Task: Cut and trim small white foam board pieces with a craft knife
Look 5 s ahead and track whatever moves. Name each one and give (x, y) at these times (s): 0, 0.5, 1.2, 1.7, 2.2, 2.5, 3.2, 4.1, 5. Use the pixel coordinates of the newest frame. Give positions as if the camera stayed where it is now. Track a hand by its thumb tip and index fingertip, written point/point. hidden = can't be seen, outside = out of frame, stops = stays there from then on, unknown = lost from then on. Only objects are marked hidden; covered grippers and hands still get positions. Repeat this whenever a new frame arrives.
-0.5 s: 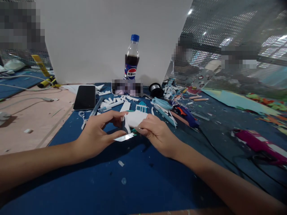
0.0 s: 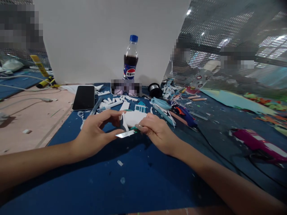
green-handled craft knife: (134, 131) (133, 132) (135, 133) (133, 135) (135, 134) (135, 134) (134, 134) (142, 119) (138, 140)
small white foam piece with a dark face: (124, 122) (125, 124) (125, 124) (125, 125) (125, 125) (125, 126) (125, 127) (124, 130) (115, 141)
left hand: (124, 130)/(126, 116) (125, 132)/(127, 117) (124, 131)/(126, 114) (124, 132)/(126, 117) (124, 133)/(125, 117) (124, 132)/(127, 117) (123, 134)/(128, 118) (122, 133)/(125, 125) (115, 144)/(119, 124)
right hand: (142, 127)/(142, 134) (141, 127)/(142, 135) (140, 127)/(147, 136) (138, 129)/(142, 138) (141, 127)/(147, 137) (139, 128)/(146, 137) (141, 128)/(145, 137) (146, 116)/(145, 127) (139, 143)/(149, 148)

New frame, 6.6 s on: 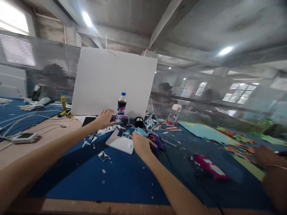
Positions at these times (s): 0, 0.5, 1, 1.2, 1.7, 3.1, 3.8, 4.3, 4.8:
green-handled craft knife: hidden hidden hidden hidden (117, 150) hidden hidden hidden (122, 133)
small white foam piece with a dark face: (104, 156) (104, 156) (104, 156) (104, 156) (104, 155) (103, 154) (103, 154) (104, 155) (103, 151)
left hand: (114, 120)/(115, 115) (115, 121)/(115, 117) (116, 120)/(116, 116) (115, 121)/(113, 111) (107, 158)/(110, 144) (102, 159)/(108, 142) (103, 156)/(109, 142) (102, 157)/(109, 144) (103, 153)/(108, 140)
right hand: (132, 136)/(133, 137) (130, 137)/(131, 137) (128, 137)/(130, 138) (127, 138)/(129, 138) (121, 151)/(113, 146) (125, 157)/(109, 151) (125, 157)/(109, 152) (124, 160)/(108, 153) (127, 138)/(122, 132)

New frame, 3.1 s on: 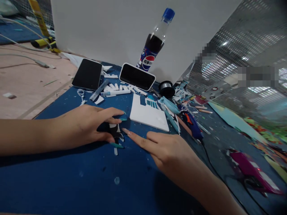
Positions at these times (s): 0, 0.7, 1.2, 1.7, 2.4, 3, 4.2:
green-handled craft knife: hidden hidden hidden (156, 104) (160, 114) (167, 132) (151, 140)
small white foam piece with a dark face: (116, 131) (116, 131) (116, 133) (116, 126) (135, 127) (136, 127) (138, 129)
left hand: (114, 141)/(125, 114) (116, 137)/(126, 114) (113, 136)/(126, 117) (116, 132)/(125, 111) (139, 132)/(141, 110) (132, 127)/(144, 117) (138, 137)/(141, 119)
right hand: (154, 145)/(128, 130) (154, 146)/(126, 131) (151, 149)/(123, 132) (166, 117)/(156, 102) (159, 113)/(147, 110) (148, 124)/(140, 125) (155, 135)/(157, 145)

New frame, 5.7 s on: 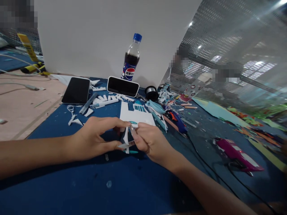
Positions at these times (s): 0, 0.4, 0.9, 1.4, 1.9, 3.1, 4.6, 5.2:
small white foam piece with a dark face: (126, 140) (126, 140) (127, 140) (126, 142) (126, 145) (127, 147) (125, 137) (125, 138)
left hand: (123, 141)/(131, 127) (122, 142)/(131, 128) (123, 144)/(133, 126) (123, 144)/(137, 127) (124, 146)/(137, 132) (126, 150)/(140, 134) (125, 142)/(126, 124) (122, 141)/(128, 128)
right hand: (132, 133)/(142, 146) (131, 134)/(139, 147) (134, 132)/(140, 147) (132, 132)/(137, 149) (130, 135)/(137, 152) (127, 137)/(142, 152) (134, 133)/(145, 148) (133, 134)/(140, 149)

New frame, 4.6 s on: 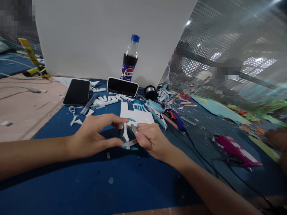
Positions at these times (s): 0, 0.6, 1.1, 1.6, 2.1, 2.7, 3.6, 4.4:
small white foam piece with a dark face: (125, 135) (125, 136) (125, 136) (125, 136) (126, 137) (127, 138) (127, 139) (127, 142)
left hand: (125, 141)/(126, 123) (122, 139)/(128, 127) (123, 138)/(127, 125) (124, 139)/(128, 125) (124, 141)/(128, 126) (126, 145)/(131, 127) (126, 144)/(134, 127) (125, 145)/(137, 128)
right hand: (134, 132)/(145, 145) (133, 132)/(141, 147) (133, 132)/(141, 145) (134, 131)/(142, 145) (133, 131)/(139, 145) (132, 132)/(138, 146) (131, 131)/(137, 146) (130, 136)/(143, 145)

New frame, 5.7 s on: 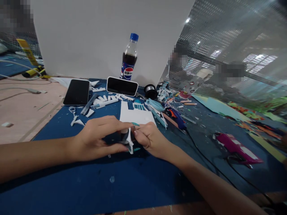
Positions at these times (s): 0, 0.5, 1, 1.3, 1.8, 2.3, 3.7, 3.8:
green-handled craft knife: (134, 141) (138, 126) (145, 125) (149, 120) (139, 126) (133, 131) (126, 135) (126, 134)
small white foam piece with a dark face: (129, 140) (126, 126) (121, 122) (121, 119) (122, 120) (123, 123) (126, 131) (126, 131)
left hand: (126, 146)/(134, 128) (124, 129)/(125, 114) (122, 126)/(122, 113) (121, 123)/(123, 107) (123, 125)/(125, 107) (122, 125)/(128, 108) (124, 131)/(133, 118) (125, 134)/(133, 119)
right hand: (132, 130)/(142, 144) (140, 116)/(151, 132) (131, 133)/(127, 121) (140, 117)/(136, 114) (141, 130)/(143, 134) (138, 131)/(142, 138) (130, 132)/(136, 141) (130, 132)/(135, 142)

